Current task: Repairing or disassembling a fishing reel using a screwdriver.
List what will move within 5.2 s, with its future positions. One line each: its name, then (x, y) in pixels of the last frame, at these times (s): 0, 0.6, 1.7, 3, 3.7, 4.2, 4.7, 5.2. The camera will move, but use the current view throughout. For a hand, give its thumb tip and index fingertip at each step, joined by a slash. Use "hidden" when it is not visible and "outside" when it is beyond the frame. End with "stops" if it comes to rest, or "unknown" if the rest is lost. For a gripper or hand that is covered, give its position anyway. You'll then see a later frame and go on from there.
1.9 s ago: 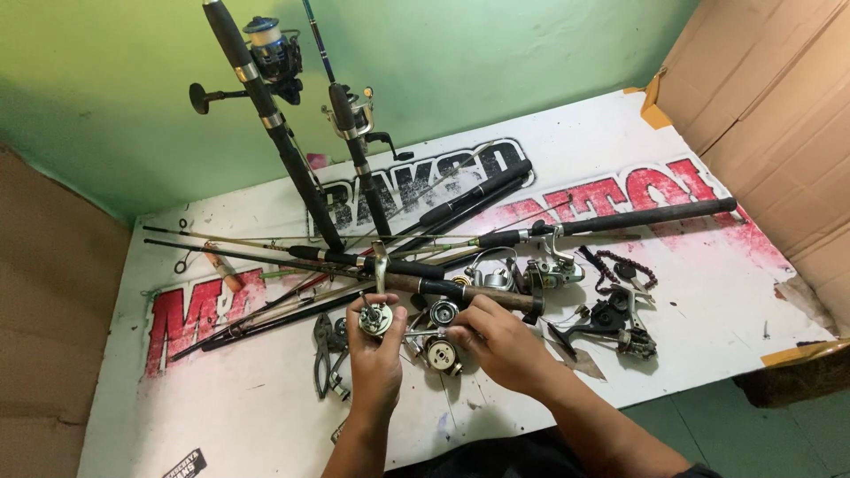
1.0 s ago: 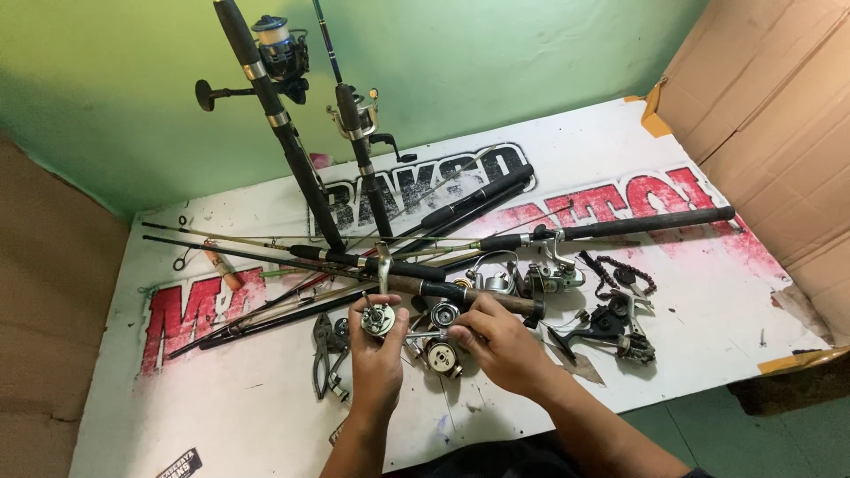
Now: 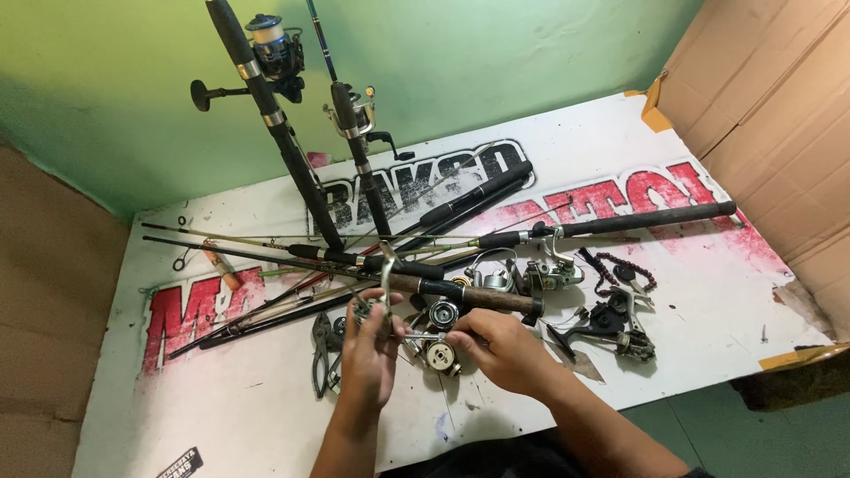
silver fishing reel body: (375, 309) (375, 278) (391, 285) (398, 295) (397, 308) (393, 308) (393, 302) (398, 302)
clear-handled screwdriver: (450, 337) (474, 319) (468, 328) (468, 337) (469, 340) (485, 317) (465, 337) (463, 341)
left hand: (378, 313)/(383, 297) (340, 284)/(361, 261) (366, 290)/(376, 264) (406, 298)/(404, 278) (408, 312)/(405, 293) (391, 311)/(398, 296) (347, 286)/(393, 278) (357, 287)/(398, 279)
right hand: (450, 341)/(455, 341) (480, 332)/(475, 317) (473, 332)/(470, 318) (465, 341)/(471, 329) (470, 342)/(468, 342) (488, 329)/(484, 315) (469, 341)/(465, 329) (469, 340)/(462, 334)

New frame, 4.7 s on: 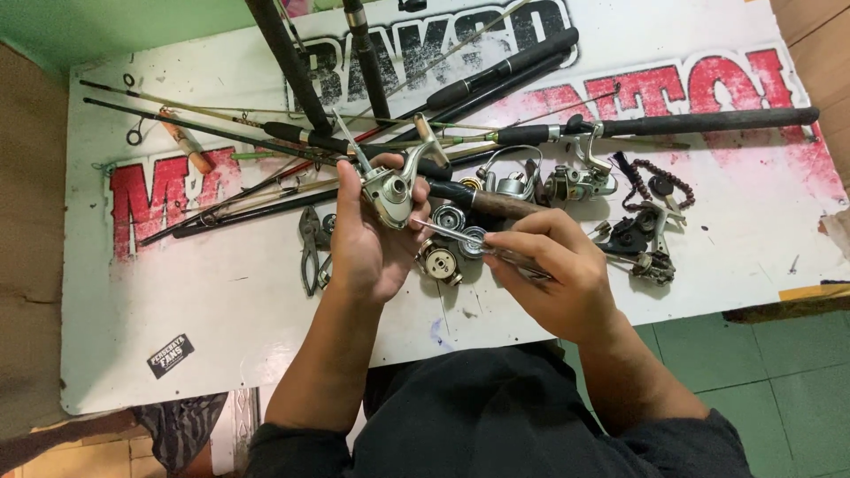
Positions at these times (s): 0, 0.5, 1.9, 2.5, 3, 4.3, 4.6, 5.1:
silver fishing reel body: (393, 190) (400, 191) (398, 212) (396, 206) (389, 187) (396, 198) stops
clear-handled screwdriver: (485, 244) (483, 251) (503, 242) (500, 233) (487, 214) (487, 229) (489, 230) (496, 228)
left hand: (332, 165)/(394, 158) (345, 168)/(401, 160) (449, 229)/(436, 199) (439, 223)/(439, 195) (428, 209)/(427, 187) (424, 224)/(424, 204) stops
right hand: (489, 249)/(488, 236) (490, 250)/(483, 242) (504, 247)/(501, 232) (508, 236)/(502, 223) (493, 217)/(486, 203) (487, 239)/(480, 230) (488, 240)/(487, 226) (494, 237)/(490, 222)

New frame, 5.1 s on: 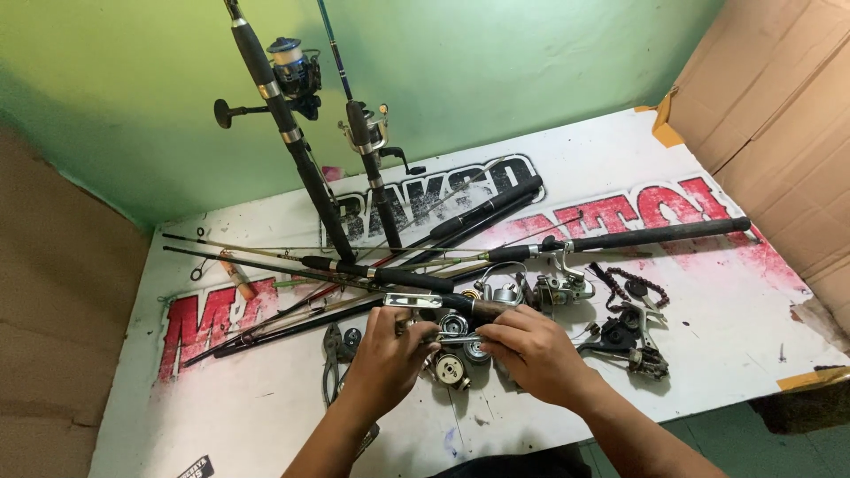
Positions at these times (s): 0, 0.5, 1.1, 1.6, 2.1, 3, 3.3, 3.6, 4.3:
right hand: (483, 346)/(478, 334) (485, 342)/(479, 332) (485, 348)/(479, 335) (483, 346)/(480, 336) (482, 345)/(479, 336) (479, 355)/(471, 350) (478, 355)/(472, 355) (480, 355)/(473, 352) (479, 357)/(476, 346)

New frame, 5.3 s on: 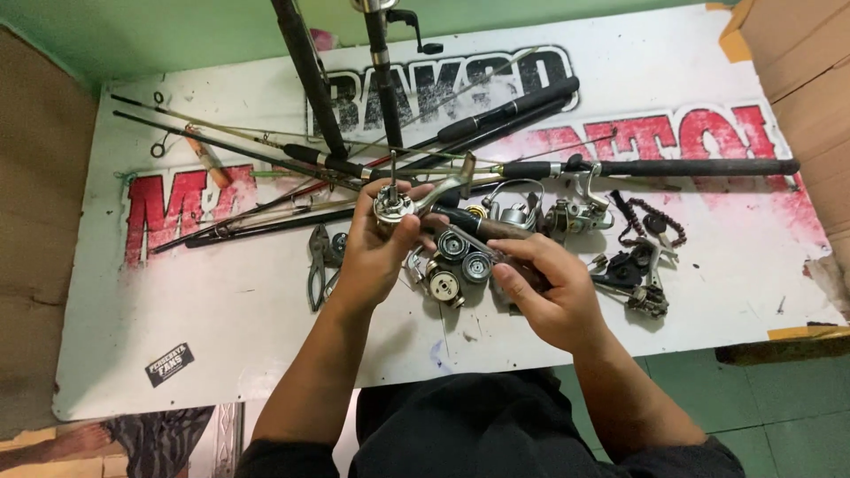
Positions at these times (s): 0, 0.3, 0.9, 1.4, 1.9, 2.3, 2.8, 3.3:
silver fishing reel body: (401, 207) (417, 221) (422, 225) (423, 229) (406, 222) (411, 220) (396, 224) (351, 261)
clear-handled screwdriver: (493, 252) (493, 255) (494, 262) (490, 266) (495, 264) (500, 261) (514, 248) (493, 280)
left hand: (412, 214)/(402, 183) (448, 245)/(425, 193) (453, 241)/(439, 202) (445, 246)/(443, 214) (419, 239)/(400, 200) (422, 237)/(404, 201) (393, 227)/(399, 201) (354, 251)/(355, 243)
right hand: (492, 269)/(487, 247) (494, 269)/(485, 251) (494, 273)/(483, 258) (493, 276)/(481, 261) (495, 275)/(484, 260) (499, 270)/(490, 255) (517, 261)/(510, 241) (499, 293)/(493, 274)

